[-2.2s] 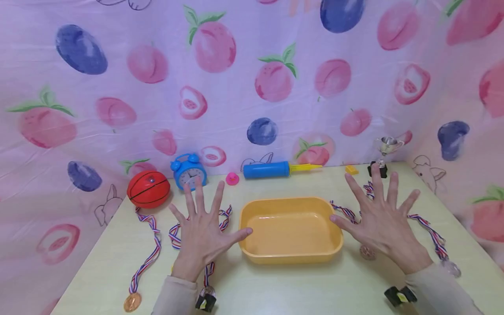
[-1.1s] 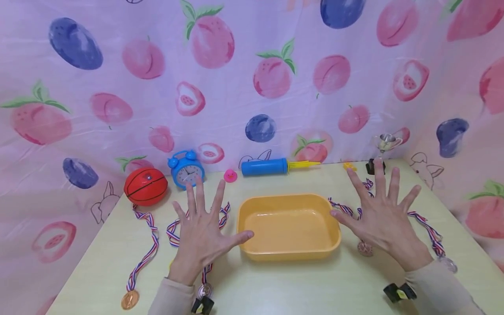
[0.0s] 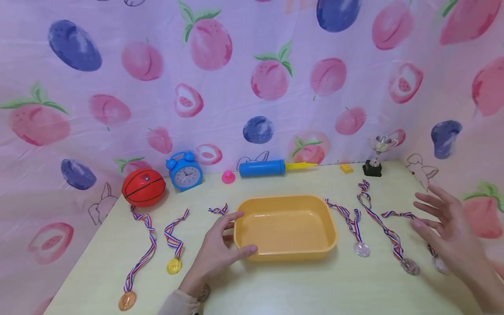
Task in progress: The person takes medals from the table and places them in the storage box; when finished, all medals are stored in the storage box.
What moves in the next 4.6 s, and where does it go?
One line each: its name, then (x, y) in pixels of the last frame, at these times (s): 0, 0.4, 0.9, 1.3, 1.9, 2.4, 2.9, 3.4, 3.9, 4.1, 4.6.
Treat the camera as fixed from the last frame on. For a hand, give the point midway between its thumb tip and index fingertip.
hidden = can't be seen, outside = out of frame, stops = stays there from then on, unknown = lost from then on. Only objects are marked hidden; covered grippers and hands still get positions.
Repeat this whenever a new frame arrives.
silver medal with striped ribbon: (441, 266) (441, 266) (441, 266) (441, 266) (437, 263) (438, 264) (441, 260) (440, 240) (425, 212) (420, 201) (412, 180)
right hand: (408, 200) (423, 211) (424, 232) (416, 244) (418, 254) (420, 254) (419, 250) (421, 232) (408, 209) (403, 200) (395, 180)

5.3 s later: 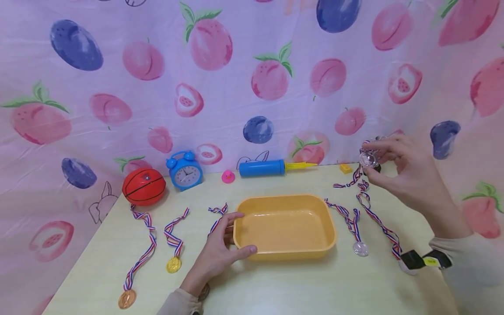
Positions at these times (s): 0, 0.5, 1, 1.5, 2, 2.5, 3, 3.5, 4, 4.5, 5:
silver medal with striped ribbon: (369, 159) (338, 164) (323, 178) (317, 196) (312, 209) (310, 218) (310, 224) (307, 230) (307, 236) stops
right hand: (355, 161) (327, 167) (313, 179) (307, 194) (304, 206) (301, 215) (301, 221) (298, 225) (305, 216) (332, 204) (371, 212)

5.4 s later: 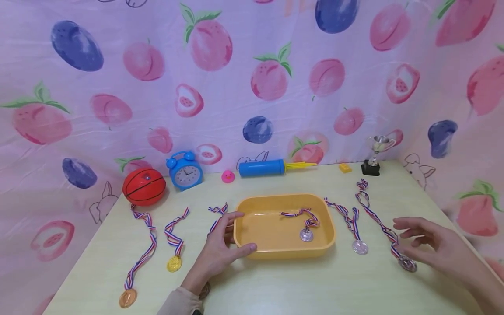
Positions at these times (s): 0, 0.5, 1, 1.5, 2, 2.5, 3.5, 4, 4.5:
silver medal with striped ribbon: (407, 264) (407, 264) (408, 261) (407, 260) (407, 253) (402, 237) (386, 199) (383, 174) (376, 148)
right hand: (385, 228) (389, 245) (389, 252) (389, 250) (388, 242) (385, 230) (371, 196) (369, 173) (363, 150)

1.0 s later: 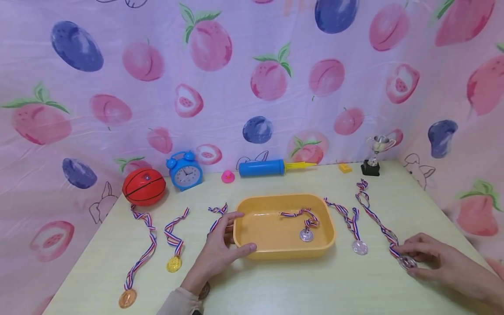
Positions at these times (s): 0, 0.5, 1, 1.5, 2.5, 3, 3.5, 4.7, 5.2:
silver medal with striped ribbon: (408, 262) (407, 260) (407, 253) (402, 238) (386, 199) (383, 174) (376, 148) (309, 150) (298, 172)
right hand: (389, 253) (389, 251) (388, 242) (385, 230) (371, 196) (369, 173) (362, 150) (300, 151) (290, 171)

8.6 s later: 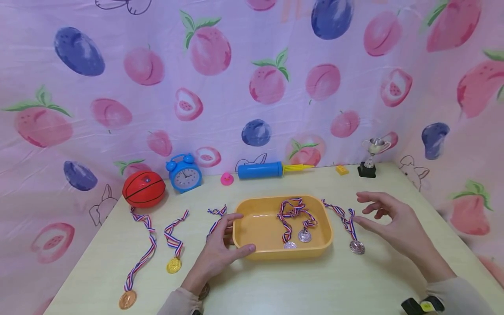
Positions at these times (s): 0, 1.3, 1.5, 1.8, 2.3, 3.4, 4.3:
silver medal with striped ribbon: (357, 248) (356, 247) (356, 248) (357, 247) (358, 243) (356, 199) (330, 171)
right hand: (346, 202) (344, 237) (345, 239) (345, 239) (347, 236) (347, 196) (325, 171)

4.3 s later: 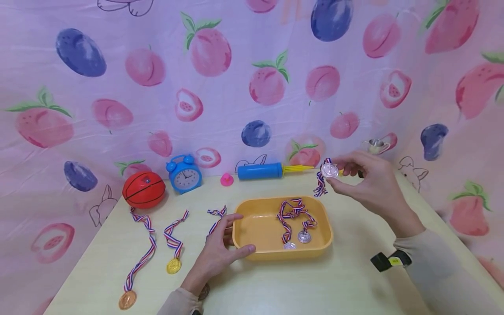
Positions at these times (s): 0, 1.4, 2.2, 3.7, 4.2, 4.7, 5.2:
silver medal with striped ribbon: (330, 171) (270, 202) (269, 221) (273, 244) stops
right hand: (325, 172) (268, 199) (267, 218) (315, 203) (317, 216) stops

